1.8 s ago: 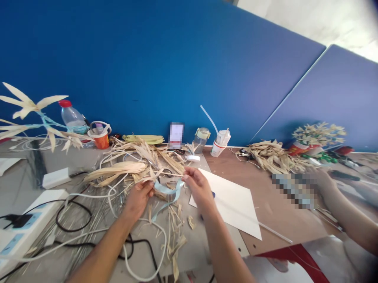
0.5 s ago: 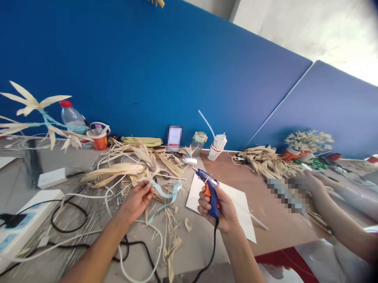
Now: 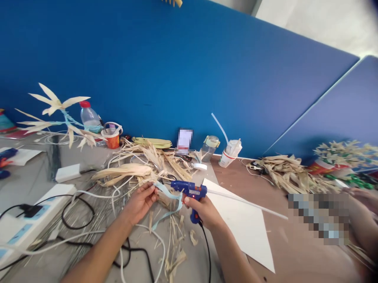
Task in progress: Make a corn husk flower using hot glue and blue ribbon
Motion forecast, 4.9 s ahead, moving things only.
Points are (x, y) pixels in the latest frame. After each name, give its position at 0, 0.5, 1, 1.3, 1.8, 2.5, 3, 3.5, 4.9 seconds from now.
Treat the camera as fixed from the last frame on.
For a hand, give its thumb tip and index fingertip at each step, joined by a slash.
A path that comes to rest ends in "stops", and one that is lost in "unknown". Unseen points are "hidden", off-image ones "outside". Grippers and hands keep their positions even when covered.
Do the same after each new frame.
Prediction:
blue hot glue gun: (192, 191) (179, 196) (178, 197) (176, 197) (177, 197) (178, 197) (178, 197) (177, 198) (169, 180)
light blue ribbon: (175, 198) (169, 213) (168, 214) (168, 214) (168, 214) (168, 213) (168, 213) (168, 214) hidden
small corn husk flower: (157, 176) (157, 178) (158, 178) (159, 178) (159, 178) (159, 178) (159, 179) (158, 178) (169, 210)
left hand: (157, 187)/(154, 184) (157, 186)/(155, 185) (158, 186)/(157, 188) (158, 186)/(157, 188) (159, 186)/(157, 188) (158, 186)/(156, 188) (159, 186)/(157, 188) (159, 186)/(157, 186) (171, 212)/(168, 215)
right hand: (184, 199)/(184, 200) (175, 205)/(175, 201) unknown

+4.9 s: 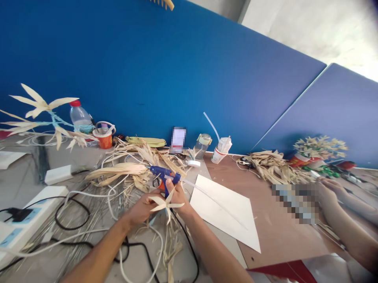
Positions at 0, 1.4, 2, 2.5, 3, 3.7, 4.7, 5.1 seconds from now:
blue hot glue gun: (165, 177) (162, 179) (162, 180) (166, 180) (197, 169) (169, 190) stops
light blue ribbon: hidden (177, 198) (177, 198) (154, 218) (168, 191) (156, 189) stops
small corn husk flower: (166, 204) (167, 203) (167, 204) (167, 203) (147, 173) (146, 172) (150, 173) (151, 173)
left hand: (168, 206)/(165, 209) (169, 204)/(168, 207) (169, 205)/(168, 207) (166, 206)/(166, 206) (149, 180)/(146, 180) (151, 180)/(147, 181) stops
right hand: (168, 178)/(162, 180) (177, 181)/(178, 183) (177, 181)/(178, 183) (163, 193)/(163, 190) (193, 176)/(190, 172) (165, 198)/(167, 194) (164, 197)/(166, 194) (164, 197)/(166, 198)

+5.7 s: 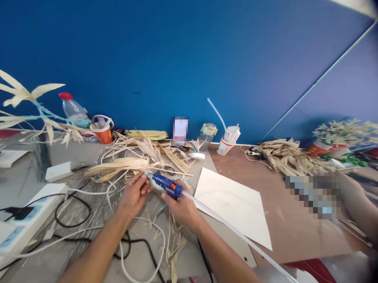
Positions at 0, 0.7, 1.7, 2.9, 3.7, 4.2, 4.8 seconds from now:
blue hot glue gun: (168, 186) (182, 178) (205, 187) stops
light blue ribbon: (157, 186) (162, 185) (171, 190) (178, 186) (160, 205) (163, 205) (164, 207)
small corn husk flower: (148, 168) (146, 167) (153, 170) (158, 177) (165, 177) (159, 184) (160, 183)
left hand: (151, 175)/(147, 177) (149, 176)/(146, 177) (153, 180)/(152, 179) (156, 187)/(158, 182) (161, 189)/(164, 180) (159, 186)/(163, 185) (161, 188)/(162, 184)
right hand: (165, 194)/(168, 192) (176, 183)/(173, 182) (206, 180)/(207, 190) (156, 187)/(150, 189) (162, 181)/(162, 183) (157, 190)/(158, 190) (158, 190)/(162, 192)

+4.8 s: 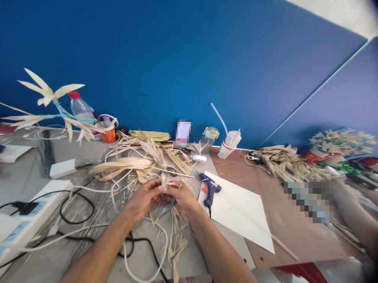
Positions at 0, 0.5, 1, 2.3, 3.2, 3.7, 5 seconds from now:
light blue ribbon: (168, 207) (169, 207) (166, 211) (165, 190) (185, 186) (166, 193) (175, 212)

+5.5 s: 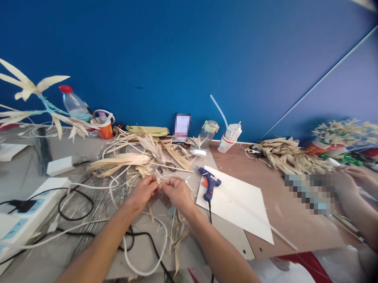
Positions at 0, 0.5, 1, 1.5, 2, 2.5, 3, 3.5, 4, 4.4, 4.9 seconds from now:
light blue ribbon: (172, 210) (170, 187) (172, 186) (172, 209) (173, 207) (174, 208) (172, 210) (172, 186) (183, 169) (181, 165) (187, 168)
small corn husk flower: (159, 178) (160, 177) (160, 178) (159, 178) (161, 179) (157, 179) (159, 180) (163, 176) (147, 168) (150, 168) (157, 174)
left hand: (162, 184)/(159, 185) (163, 184)/(164, 181) (163, 185)/(163, 181) (164, 185)/(162, 187) (163, 184)/(164, 183) (164, 181)/(163, 186) (165, 182)/(159, 186) (165, 183)/(163, 183) (151, 173)/(147, 173) (155, 175)/(151, 175) (161, 179)/(157, 180)
right hand: (161, 185)/(162, 189) (163, 187)/(162, 190) (162, 188)/(163, 188) (163, 188)/(162, 189) (163, 191)/(164, 191) (165, 182)/(171, 189) (161, 188)/(158, 191) (164, 187)/(162, 187) (201, 164)/(198, 161) (199, 161)/(203, 151) (160, 180)/(157, 185)

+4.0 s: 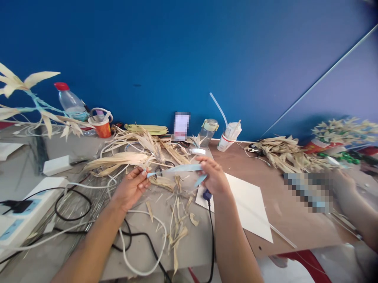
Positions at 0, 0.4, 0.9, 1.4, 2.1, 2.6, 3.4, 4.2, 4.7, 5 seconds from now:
small corn husk flower: (145, 167) (149, 167) (155, 174) (153, 173) (156, 177) (156, 176) (158, 178) (161, 175) (157, 176) (156, 174)
left hand: (149, 172)/(145, 172) (154, 174)/(149, 174) (160, 178)/(156, 179) (157, 178)/(156, 179) (160, 180)/(160, 181) (161, 181)/(162, 184) (162, 180)/(158, 187) (161, 184)/(162, 184) (160, 181)/(159, 182) (161, 182)/(160, 186)
right hand: (200, 163)/(197, 160) (198, 160)/(202, 150) (159, 179)/(156, 184) (158, 179)/(163, 188) (160, 185)/(164, 190) (163, 181)/(166, 188) (161, 187)/(158, 192) (160, 191)/(165, 191) (160, 185)/(165, 189) (162, 183)/(167, 189)

